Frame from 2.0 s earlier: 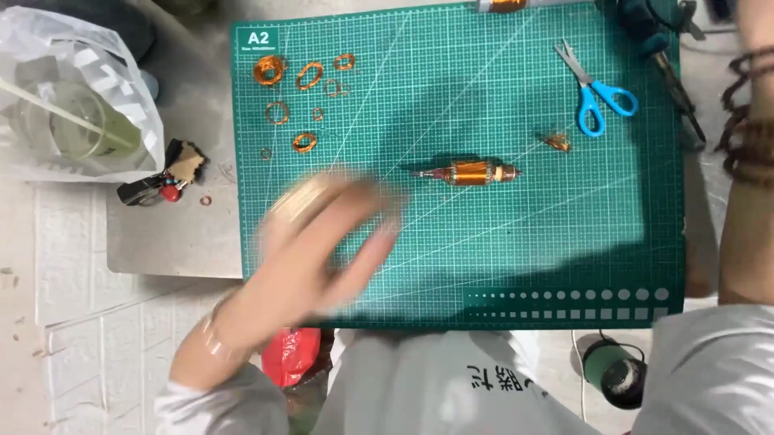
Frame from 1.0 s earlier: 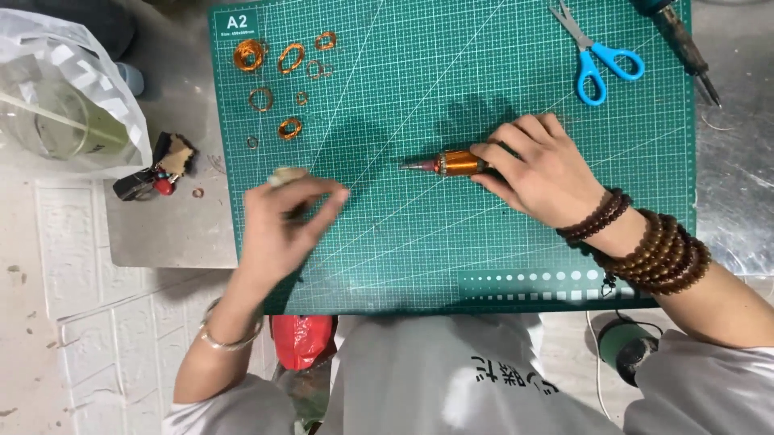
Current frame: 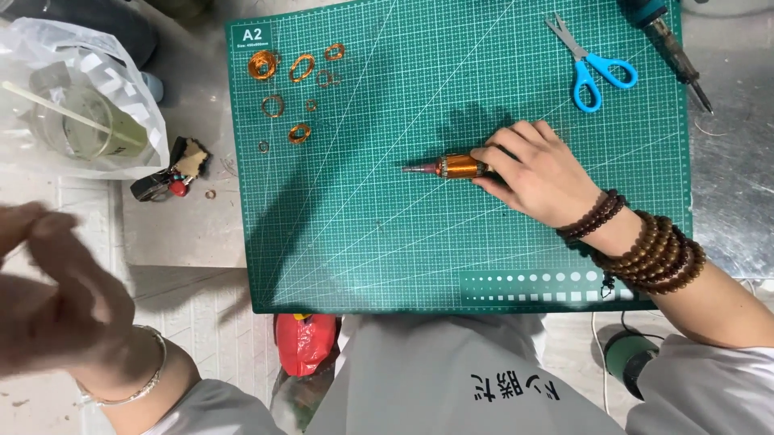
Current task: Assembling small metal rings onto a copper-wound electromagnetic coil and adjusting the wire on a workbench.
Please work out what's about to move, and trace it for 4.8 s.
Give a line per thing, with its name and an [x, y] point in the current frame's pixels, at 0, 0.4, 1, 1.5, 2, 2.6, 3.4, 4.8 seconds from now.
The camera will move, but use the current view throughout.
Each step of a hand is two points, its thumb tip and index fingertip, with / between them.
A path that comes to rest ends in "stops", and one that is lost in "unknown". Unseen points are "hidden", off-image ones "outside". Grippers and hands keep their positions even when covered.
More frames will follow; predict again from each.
thin copper wire strand: [371, 206] [380, 217] [399, 193] [394, 177] [390, 195] [405, 185] [412, 196] [394, 189]
left hand: [38, 210]/[74, 216] [366, 233]/[371, 212] [363, 200]/[368, 223] [375, 178]/[378, 203] [351, 178]/[362, 200] [396, 191]/[401, 188] [399, 205]/[398, 214] [379, 212]/[378, 193]
right hand: [476, 181]/[479, 158] [449, 207]/[430, 146] [429, 188]/[416, 198] [428, 172]/[406, 168] [425, 192]/[403, 199] [414, 194]/[399, 189] [418, 187]/[442, 208] [410, 189]/[384, 188]

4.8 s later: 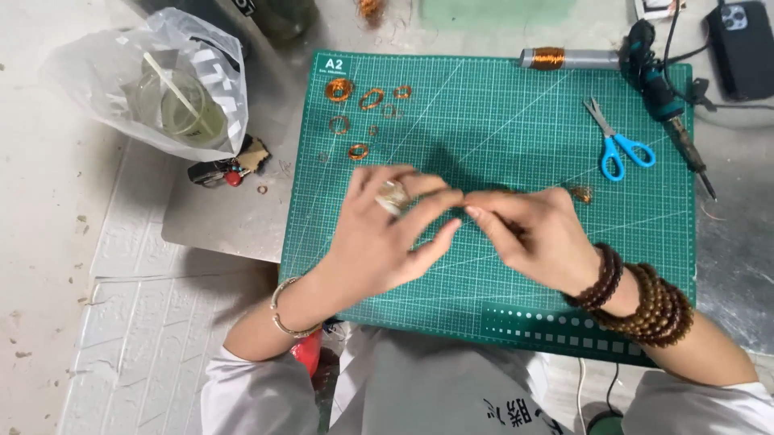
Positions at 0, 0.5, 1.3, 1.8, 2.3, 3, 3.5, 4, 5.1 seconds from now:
thin copper wire strand: [464, 203] [453, 218] [484, 206] [571, 233] [610, 255] [641, 273] hidden hidden [536, 224]
left hand: [451, 219]/[457, 201] [446, 212]/[452, 212] [473, 209]/[475, 194] [449, 203]/[441, 208] [483, 212]/[491, 190] [481, 215]/[489, 192] [483, 213]/[488, 194] [501, 222]/[511, 188] [516, 240]/[520, 229]
right hand: [473, 208]/[451, 202] [467, 217]/[443, 223] [498, 214]/[478, 208] [611, 236]/[591, 239] outside/[760, 270] [767, 270]/[762, 266] unknown

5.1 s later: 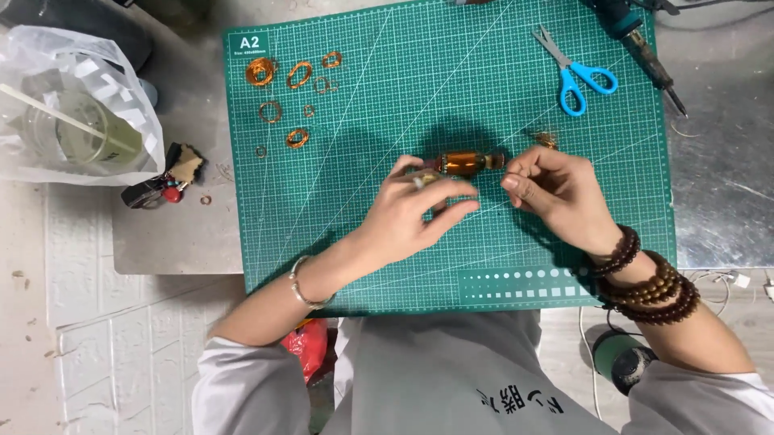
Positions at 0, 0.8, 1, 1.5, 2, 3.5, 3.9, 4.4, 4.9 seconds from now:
thin copper wire strand: [498, 184] [505, 180] [506, 169] [495, 168] hidden hidden hidden hidden hidden
left hand: [475, 210]/[478, 196] [461, 178]/[470, 176] [421, 165]/[435, 157] [436, 173]/[442, 157] [435, 170]/[441, 155] [434, 175]/[439, 159] [435, 176]/[436, 170] [312, 155]/[323, 154] [200, 173]/[200, 169]
right hand: [503, 177]/[504, 186] [517, 185]/[513, 185] [516, 172]/[513, 171] [504, 168]/[504, 168] [493, 171]/[488, 171] [493, 176]/[501, 176] [485, 174]/[482, 168] [502, 166]/[482, 155] [487, 169]/[481, 152]

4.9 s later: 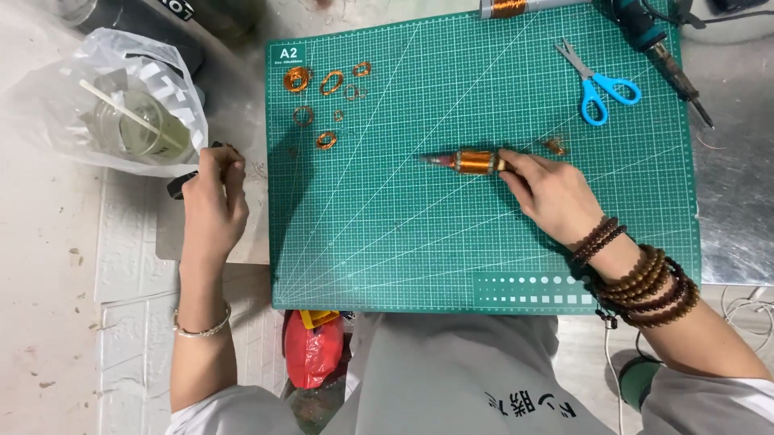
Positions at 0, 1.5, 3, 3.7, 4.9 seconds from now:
left hand: [240, 165]/[240, 162] [442, 162]/[443, 159] [451, 176]/[458, 166] [440, 172]/[434, 180] [327, 161]/[337, 161]
right hand: [506, 172]/[501, 156] [505, 171]/[506, 160] [463, 180]/[470, 157] [464, 181]/[467, 155] [469, 174]/[475, 148]

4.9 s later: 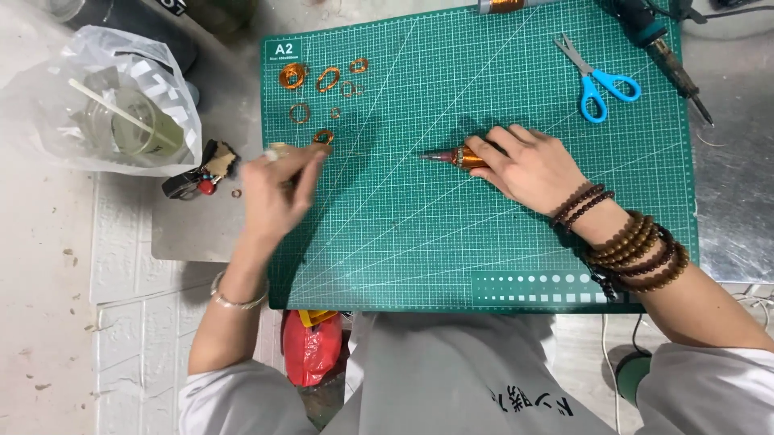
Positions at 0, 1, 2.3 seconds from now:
left hand: [324, 157]/[334, 157] [334, 216]/[329, 210] [466, 169]/[477, 144]
right hand: [468, 170]/[473, 144] [435, 238]/[406, 203] outside

